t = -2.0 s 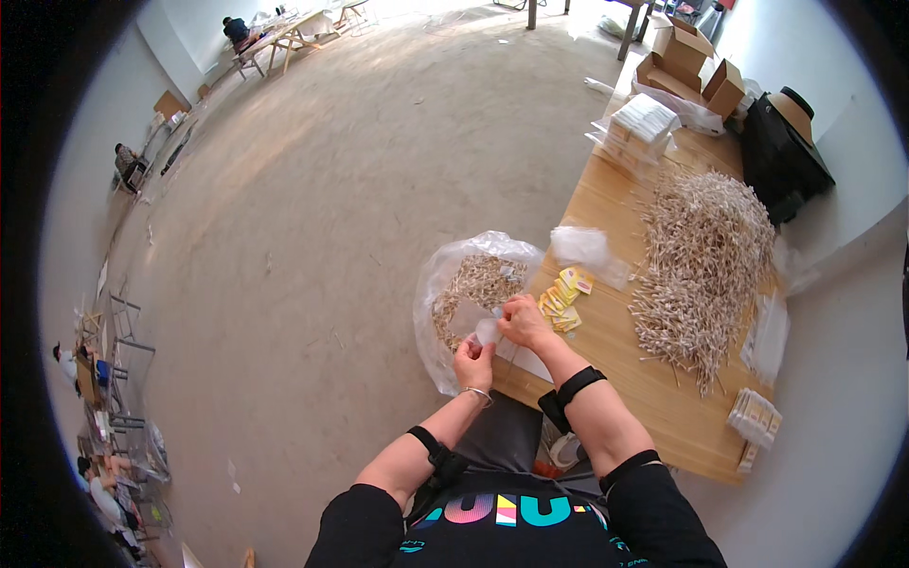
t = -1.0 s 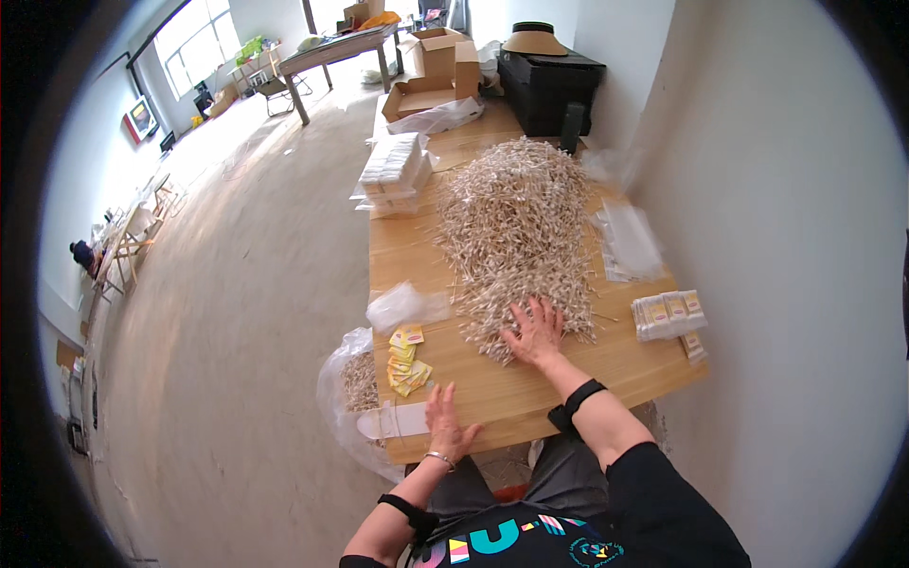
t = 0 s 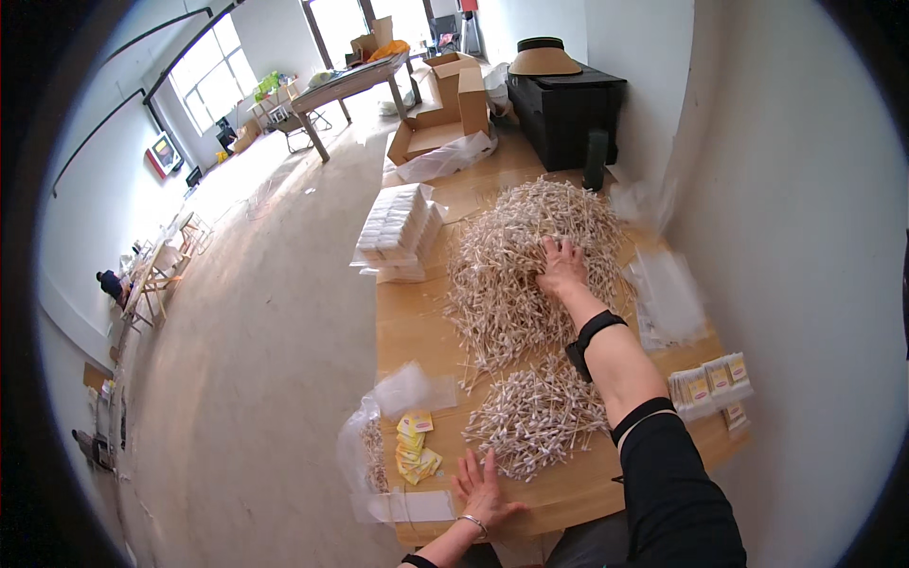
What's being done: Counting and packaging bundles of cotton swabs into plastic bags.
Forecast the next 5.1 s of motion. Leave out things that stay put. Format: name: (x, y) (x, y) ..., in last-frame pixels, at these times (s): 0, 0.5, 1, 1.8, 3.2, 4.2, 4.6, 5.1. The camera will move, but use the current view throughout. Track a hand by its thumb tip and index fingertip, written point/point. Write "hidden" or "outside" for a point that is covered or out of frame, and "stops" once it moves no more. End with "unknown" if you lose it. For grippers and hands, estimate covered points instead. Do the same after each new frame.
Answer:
bundle of cotton swabs: hidden hidden hidden hidden (500, 461) (511, 489) stops
large pile of cotton swabs: (528, 291) (534, 318) (536, 330) stops
left hand: (528, 509)/(489, 452) (525, 504)/(489, 446) (523, 501)/(489, 444) (527, 500)/(486, 443) (487, 474)/(485, 468) (496, 498)/(495, 490) (499, 499)/(488, 475) (500, 498)/(486, 474)
right hand: (543, 279)/(550, 239) (572, 334)/(551, 314) (580, 425)/(580, 393) (572, 434)/(561, 411) (522, 469)/(515, 455) (525, 457)/(525, 454) (548, 448)/(546, 442) (557, 461)/(554, 457)

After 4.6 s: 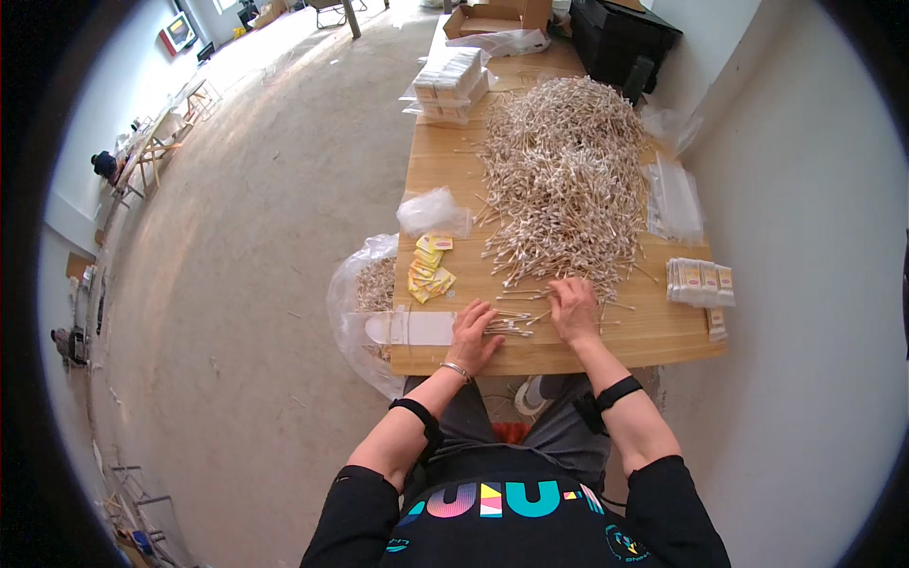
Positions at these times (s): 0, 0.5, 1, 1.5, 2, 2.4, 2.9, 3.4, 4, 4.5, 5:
bundle of cotton swabs: (508, 325) (510, 324) (515, 324) (504, 323) (498, 321) (488, 321) (486, 326) (491, 322) (486, 324) (485, 329) (483, 331)
left hand: (497, 340)/(494, 308) (497, 339)/(493, 306) (499, 337)/(501, 309) (498, 336)/(491, 304) (495, 336)/(490, 300) (477, 315)/(475, 295) (464, 307)/(463, 292) stops
right hand: (555, 293)/(555, 286) (558, 312)/(556, 308) (559, 322)/(561, 315) (526, 309)/(524, 307) (515, 311)/(512, 300) (484, 352)/(496, 306) (481, 370)/(493, 320) (499, 338)/(512, 299) (500, 332)/(499, 305) (500, 333)/(496, 313) (494, 323)/(496, 301)

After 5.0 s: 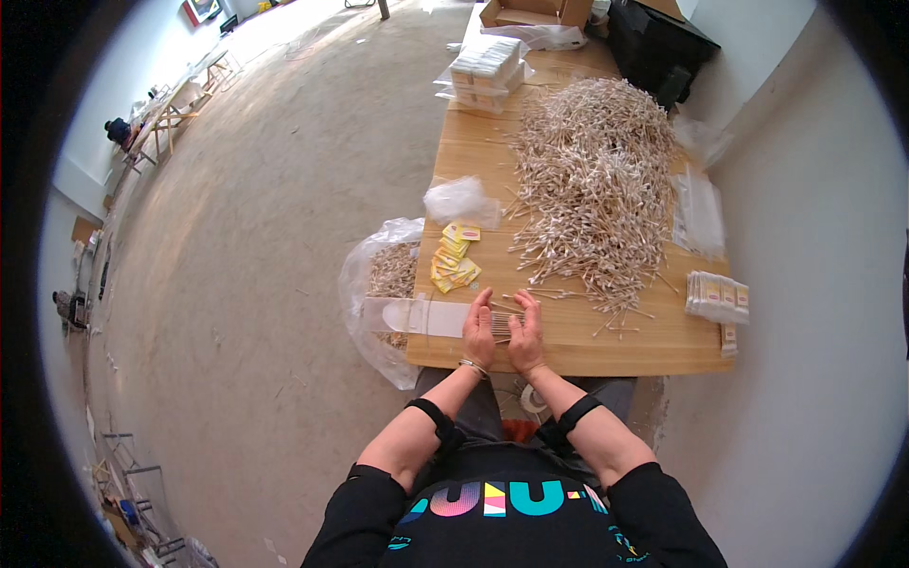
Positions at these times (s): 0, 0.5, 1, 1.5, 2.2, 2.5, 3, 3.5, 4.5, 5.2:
left hand: (483, 304)/(486, 290) (478, 303)/(481, 288) (481, 303)/(486, 289) (478, 301)/(487, 287) (477, 303)/(484, 287) (474, 302)/(482, 286) (475, 303)/(484, 288) (479, 302)/(487, 290) (501, 363)/(499, 333) (503, 364)/(494, 326)
right hand: (513, 320)/(517, 297) (514, 323)/(508, 304) (512, 315)/(512, 291) (498, 346)/(511, 306) (494, 339)/(514, 300) (529, 313)/(543, 284) (501, 336)/(519, 299) (490, 347)/(515, 304) unknown

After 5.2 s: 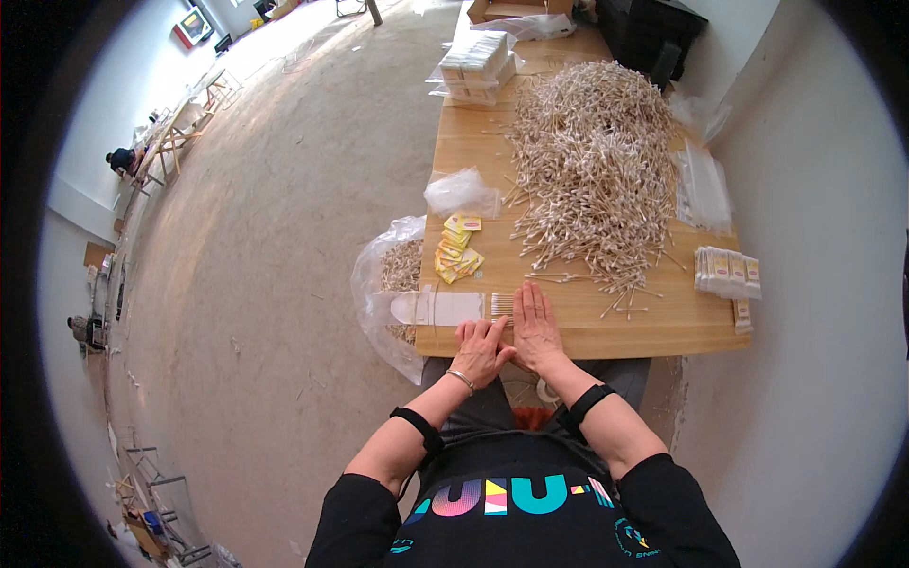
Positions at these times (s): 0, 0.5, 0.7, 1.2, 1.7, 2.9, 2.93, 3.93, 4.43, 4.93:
bundle of cotton swabs: (504, 305) (504, 305) (505, 306) (505, 308) (505, 307) (503, 313) (502, 313) (443, 309) (430, 311) (418, 311)
left hand: (513, 351)/(503, 314) (515, 345)/(504, 312) (517, 341)/(503, 305) (518, 337)/(502, 304) (514, 332)/(501, 300) (500, 314)/(494, 290) (500, 311)/(493, 288) (419, 323)/(413, 285) (421, 327)/(419, 294) (411, 328)/(404, 286)
right hand: (500, 338)/(522, 290) (507, 338)/(523, 289) (508, 336)/(521, 290) (510, 335)/(522, 290) (507, 334)/(522, 290) (499, 342)/(520, 295) (499, 341)/(519, 295) (438, 335)/(459, 293) (427, 334)/(447, 293) (416, 335)/(433, 293)

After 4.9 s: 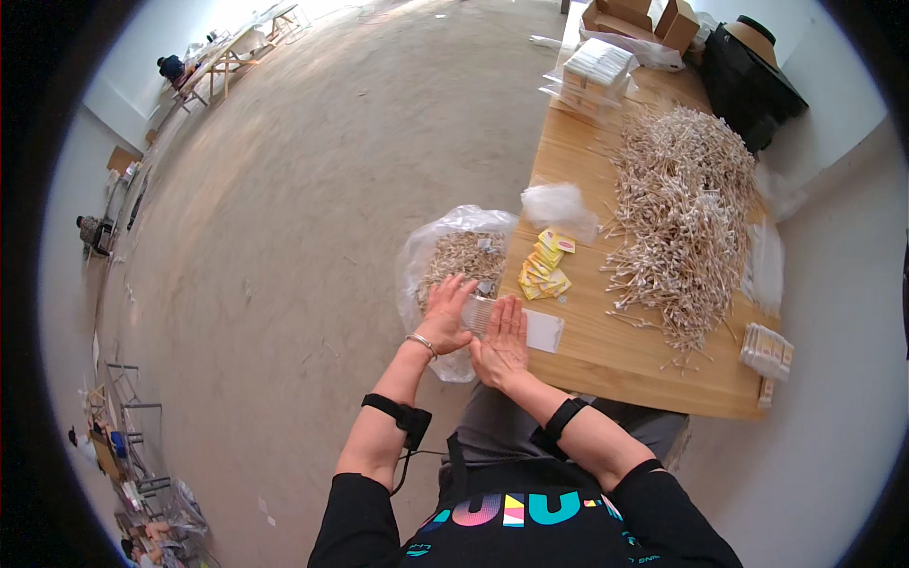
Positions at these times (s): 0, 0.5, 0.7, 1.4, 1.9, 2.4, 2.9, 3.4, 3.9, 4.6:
yellow label card: hidden hidden hidden (563, 239) (566, 248) (504, 321) (497, 317) (485, 314) stops
left hand: (469, 331)/(473, 285) (471, 301)/(467, 292) (470, 300)/(473, 302) (471, 299)/(473, 304) (471, 299)/(472, 303) (473, 296)/(474, 300) (475, 295)/(476, 298) (475, 295)/(476, 299) (478, 294)/(479, 297) (548, 333)/(553, 312)
right hand: (472, 339)/(503, 301) (464, 340)/(492, 297) (478, 331)/(494, 292) (564, 253)/(564, 248) (582, 252)/(582, 248) (519, 311)/(523, 309) (513, 307)/(517, 310) (497, 303)/(504, 309) (500, 304)/(506, 308) (609, 333)/(610, 329)

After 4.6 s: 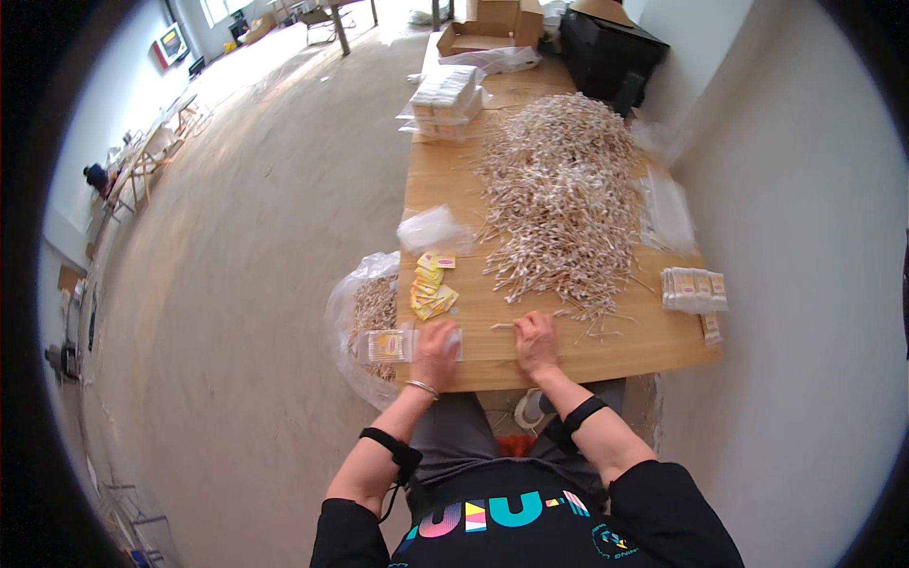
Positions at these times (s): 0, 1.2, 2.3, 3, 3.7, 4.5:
bundle of cotton swabs: (504, 325) (530, 349) stops
left hand: (456, 346)/(453, 325) (521, 346)/(522, 322) (520, 364)/(520, 342) (521, 364)/(518, 329) (525, 362)/(519, 336) (524, 361)/(512, 322)
right hand: (518, 328)/(518, 324) (542, 341)/(547, 330) (577, 332)/(588, 323) (545, 323)/(542, 315) (541, 318)/(541, 312) (539, 329)/(541, 325)

